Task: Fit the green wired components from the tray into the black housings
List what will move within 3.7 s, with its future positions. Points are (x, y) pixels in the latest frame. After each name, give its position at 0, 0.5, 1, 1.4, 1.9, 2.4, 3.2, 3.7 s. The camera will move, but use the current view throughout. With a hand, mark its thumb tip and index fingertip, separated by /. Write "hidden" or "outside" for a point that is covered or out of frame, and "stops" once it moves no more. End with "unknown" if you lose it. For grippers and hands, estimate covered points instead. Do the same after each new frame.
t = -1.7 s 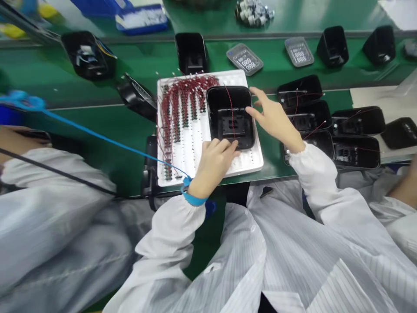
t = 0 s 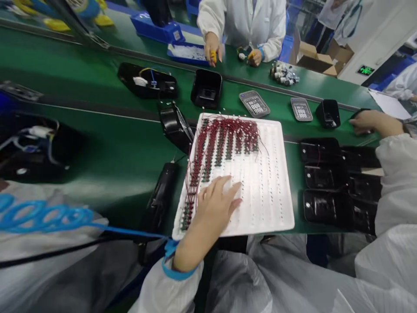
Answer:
empty black housing: (207, 89) (219, 79) (258, 80) (287, 97) (374, 191) (277, 206) (271, 196) (273, 186)
left hand: (235, 196)/(239, 185) (238, 206)/(242, 192) (232, 200)/(239, 189) (230, 193)/(235, 185) (266, 201)/(275, 176) (248, 229)/(249, 224) (214, 173)/(209, 172) unknown

